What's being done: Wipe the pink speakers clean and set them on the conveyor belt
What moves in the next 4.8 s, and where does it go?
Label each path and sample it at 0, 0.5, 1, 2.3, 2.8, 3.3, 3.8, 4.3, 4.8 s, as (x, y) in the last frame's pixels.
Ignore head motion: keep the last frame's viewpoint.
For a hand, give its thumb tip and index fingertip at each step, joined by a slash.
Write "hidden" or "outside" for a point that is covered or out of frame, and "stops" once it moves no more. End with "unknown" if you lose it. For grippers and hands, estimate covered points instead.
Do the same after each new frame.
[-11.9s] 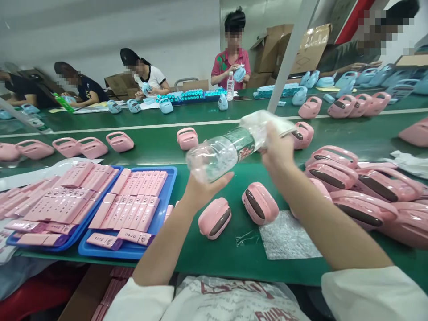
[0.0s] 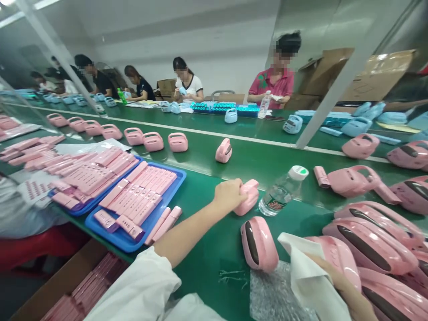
white wiping cloth: hidden hidden (309, 245) outside (423, 191) (343, 159) (310, 166) (205, 221) (222, 237)
clear plastic bottle: (281, 193) (281, 193) (281, 193) (312, 175) (380, 155) (296, 188) (285, 194) stops
pink speaker with handle: (246, 197) (243, 200) (243, 200) (244, 196) (220, 209) (216, 212) (211, 210) (231, 202) (216, 209)
small pink rectangular stick: (168, 223) (157, 229) (205, 174) (209, 163) stops
left hand: (244, 193)/(240, 190) (183, 218)/(182, 213) (205, 175)/(205, 170) (245, 210)/(248, 193) (223, 230)/(224, 206) (205, 222)/(212, 192) (211, 225)/(207, 201) (217, 231)/(217, 200) (219, 237)/(211, 200)

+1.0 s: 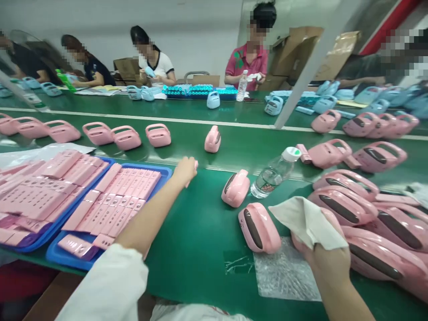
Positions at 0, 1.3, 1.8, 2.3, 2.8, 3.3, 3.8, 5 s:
white wiping cloth: (308, 223) (415, 139) (398, 157) (334, 137) (304, 147) (209, 231) (234, 246) (272, 232)
clear plastic bottle: (274, 174) (301, 156) (361, 128) (289, 171) (281, 179) (286, 180) stops
pink speaker with handle: (235, 188) (237, 186) (215, 203) (212, 207) (206, 207) (229, 196) (215, 207) (232, 231)
small pink rectangular stick: (194, 169) (203, 160) stops
left hand: (193, 170)/(192, 164) (241, 200)/(241, 182) (223, 225)/(220, 201) (203, 221)/(204, 188) (211, 225)/(201, 198) (223, 234)/(215, 199) (226, 241)/(209, 200) (241, 254)/(226, 203)
right hand: (312, 216)/(317, 210) (406, 134)/(410, 123) (378, 136)/(364, 131) (314, 148)/(316, 145) (311, 149)/(311, 157) (218, 255)/(195, 231) (238, 254)/(234, 235) (249, 251)/(245, 227)

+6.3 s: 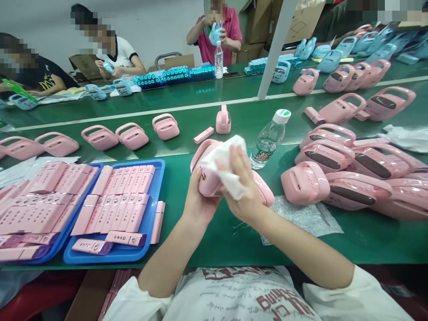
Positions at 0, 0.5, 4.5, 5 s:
white wiping cloth: (229, 165) (212, 192) (292, 187) (278, 190)
pink speaker with handle: (210, 169) (222, 159) (301, 107) (301, 107)
small pink rectangular stick: (158, 222) (158, 222) hidden (275, 115)
left hand: (204, 166)/(215, 161) (210, 165)/(226, 174) unknown
right hand: (220, 189)/(207, 172) (218, 204)/(203, 190) (302, 191)/(285, 186) (292, 190)/(284, 184)

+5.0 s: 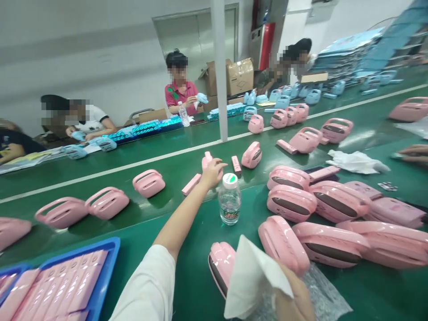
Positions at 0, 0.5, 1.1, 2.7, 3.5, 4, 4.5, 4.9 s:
white wiping cloth: (254, 278) (267, 247) (211, 188) (269, 144) (171, 257) outside (190, 254) (188, 270)
clear plastic bottle: (229, 200) (229, 200) (225, 208) (231, 175) (211, 227) stops
pink speaker with handle: (148, 183) (139, 196) outside (109, 313) (121, 320) outside outside outside
left hand: (219, 168)/(222, 165) (140, 187)/(141, 185) (156, 270)/(169, 277) (144, 299)/(143, 258) outside/(144, 268) unknown
right hand: (269, 277)/(259, 263) (272, 231)/(267, 225) (216, 193)/(207, 182) (263, 153)/(263, 152) (180, 269)/(170, 251) outside (203, 280)/(173, 253) (169, 268)/(190, 289)

